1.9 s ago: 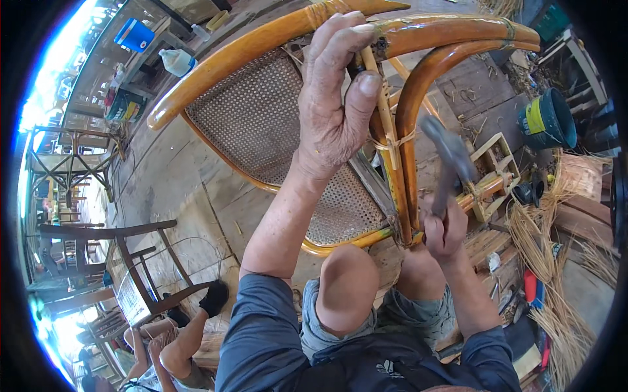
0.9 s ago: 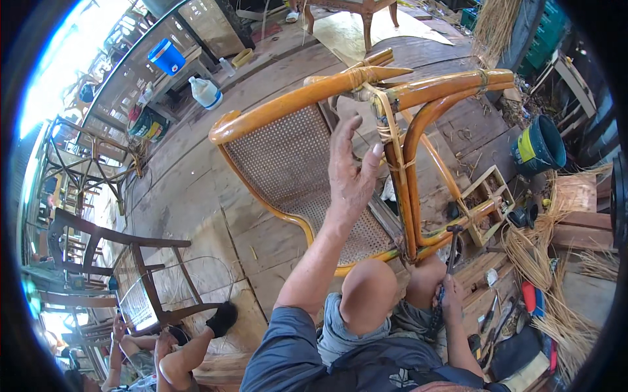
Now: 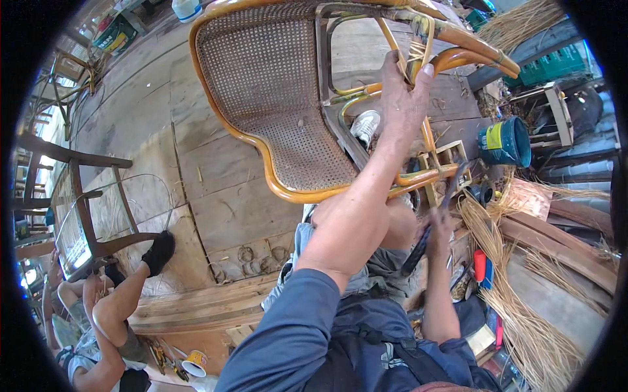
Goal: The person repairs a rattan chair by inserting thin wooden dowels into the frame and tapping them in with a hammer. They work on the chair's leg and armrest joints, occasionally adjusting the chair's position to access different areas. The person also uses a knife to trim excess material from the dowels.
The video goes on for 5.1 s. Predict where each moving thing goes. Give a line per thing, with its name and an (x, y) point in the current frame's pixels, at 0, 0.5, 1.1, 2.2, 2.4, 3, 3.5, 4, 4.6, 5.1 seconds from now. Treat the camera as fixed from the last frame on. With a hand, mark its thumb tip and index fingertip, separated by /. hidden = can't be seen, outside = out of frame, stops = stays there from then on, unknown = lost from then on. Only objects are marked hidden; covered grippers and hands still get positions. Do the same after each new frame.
rattan chair with cane seat: (339, 103) (330, 79) (318, 67) (341, 74) (350, 69) (394, 96) (376, 94) (380, 88) (365, 89) (358, 71)
hammer with blue wrapped grip: (439, 216) (470, 1) outside (522, 96) (480, 221) (442, 298) (443, 281) (446, 281) hidden hidden
left hand: (426, 70)/(403, 60) (421, 94)/(411, 101) (427, 98)/(414, 107) (381, 70)/(396, 88) (376, 67)/(392, 86) (391, 65)/(386, 72) (398, 65)/(386, 63) (394, 63)/(383, 72) (398, 48)/(384, 56) (366, 57)/(358, 67)
right hand: (436, 206)/(434, 211) (464, 11)/(453, 11) (457, 15)/(450, 19) (495, 99)/(489, 94) (468, 221)/(470, 220) (433, 301)/(441, 295) (442, 280)/(446, 276) (429, 214)/(432, 207) (463, 149)/(461, 151) (472, 120)/(471, 120)

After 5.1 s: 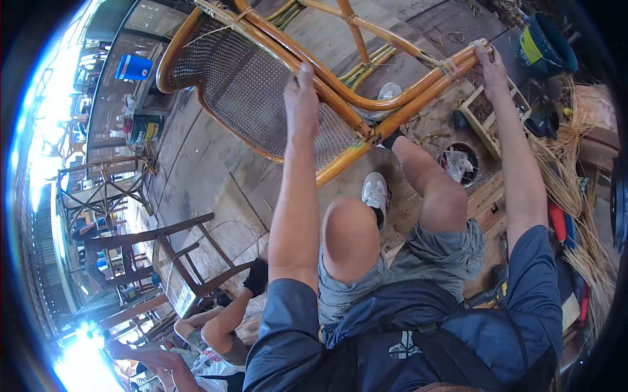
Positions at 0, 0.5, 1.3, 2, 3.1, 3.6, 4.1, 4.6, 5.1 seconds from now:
rattan chair with cane seat: (314, 78) (294, 73) (304, 59) (288, 61) (279, 78) (280, 85) (271, 104) (268, 96) (273, 89)
left hand: (303, 67)/(312, 74) (360, 135)/(358, 126) (254, 104)/(270, 110) (279, 122)/(265, 119) (346, 76)/(312, 55) (339, 88)/(312, 65) (255, 106)/(266, 98) (276, 116)/(277, 93) (249, 73)/(268, 75)
right hand: (476, 45)/(481, 44) (473, 44)/(475, 42) (445, 1)/(454, 7) outside/(449, 8) (443, 23)/(448, 21) (447, 26)/(452, 25) (297, 94)/(286, 73) (295, 93)/(290, 76) (289, 98)/(283, 80)

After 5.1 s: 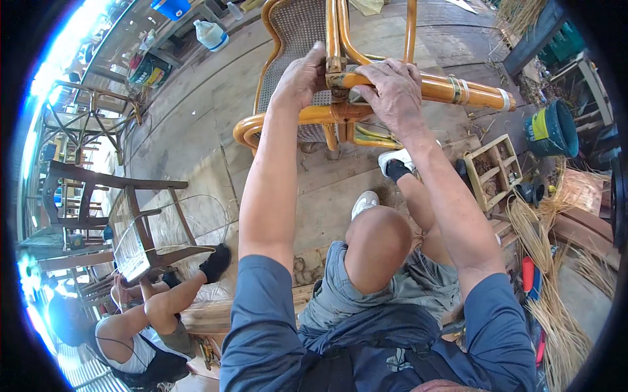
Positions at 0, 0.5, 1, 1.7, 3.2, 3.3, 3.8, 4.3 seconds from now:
rattan chair with cane seat: (343, 73) (343, 79) (342, 78) (340, 76) (344, 86) (344, 86) (362, 78) (362, 70)
left hand: (326, 47)/(338, 58) (337, 46)/(344, 56) (342, 41)/(350, 49) (347, 31)/(358, 44) (263, 101)/(263, 112) (262, 101)/(261, 112) (257, 112)/(259, 113) (256, 103)/(256, 114)
right hand: (360, 88)/(362, 70) (362, 86)/(366, 69) (366, 88)/(371, 69) (363, 90)/(368, 71) (432, 95)/(444, 72) (431, 95)/(443, 71) (485, 88)/(493, 75) (457, 105)/(468, 79)

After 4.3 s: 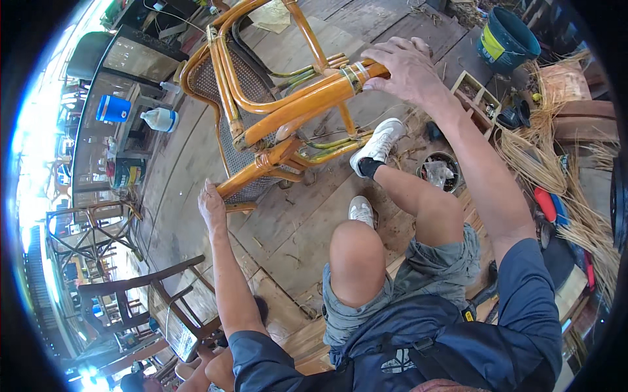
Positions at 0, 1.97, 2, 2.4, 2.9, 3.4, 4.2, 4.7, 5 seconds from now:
rattan chair with cane seat: (270, 108) (287, 149) (288, 151) (291, 153) (309, 138) (306, 137) (315, 134) (317, 132) (309, 135)
left hand: (208, 180)/(216, 186) (402, 214)/(376, 192) (402, 215)/(377, 193) (410, 224)/(386, 199) (411, 214)/(374, 180) (406, 220)/(367, 179) (383, 168)/(367, 162) (368, 124)/(368, 134) (369, 126)/(367, 135)
right hand: (372, 86)/(369, 53) (424, 208)/(423, 177) (424, 209)/(424, 178) (427, 218)/(427, 188) (424, 218)/(426, 196) (425, 219)/(424, 201) (425, 217)/(423, 202) (422, 215)/(422, 200) (418, 219)/(423, 197)

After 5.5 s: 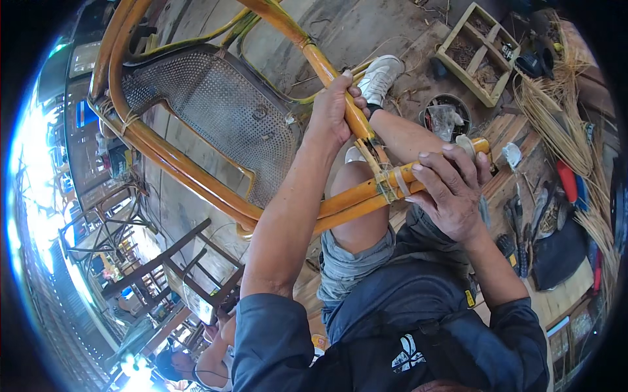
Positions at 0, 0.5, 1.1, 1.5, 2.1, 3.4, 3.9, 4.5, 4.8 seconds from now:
rattan chair with cane seat: (255, 118) (252, 122) (242, 111) (228, 99) (231, 91) (248, 84) (253, 69) (245, 66) (236, 73)
left hand: (349, 72)/(349, 83) (353, 70)/(353, 84) (319, 63)/(308, 73) (284, 71)/(264, 67) (263, 35)/(253, 41) (254, 59)/(225, 28) (252, 61)/(225, 34) (261, 71)/(231, 40) (291, 127)/(257, 89)
right hand: (416, 193)/(418, 168) (418, 193)/(420, 168) (395, 140)/(388, 103) (354, 41)/(333, 4) (356, 9)/outside outside outside outside (435, 24)/(405, 13)

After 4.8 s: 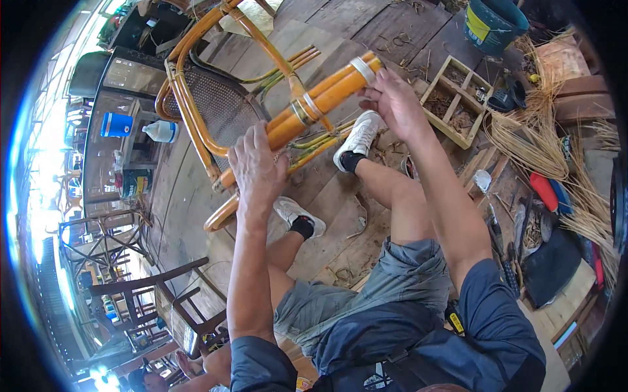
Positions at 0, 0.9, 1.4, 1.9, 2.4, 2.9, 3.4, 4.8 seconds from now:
rattan chair with cane seat: (250, 108) (287, 171) (301, 181) (284, 179) (271, 156) (256, 175) (257, 175) (246, 180)
left hand: (284, 156)/(262, 122) (356, 258)/(348, 232) (369, 264)/(363, 235) (384, 257)/(366, 241) (386, 238)/(363, 236) (389, 235)/(365, 233) (389, 236)/(364, 234) (254, 56)/(294, 72)
right hand: (382, 71)/(367, 68) (449, 202)/(439, 189) (448, 210)/(445, 199) (449, 213)/(447, 201) (442, 188)/(449, 162) (326, 26)/outside (314, 33)/outside (253, 14)/(260, 15)

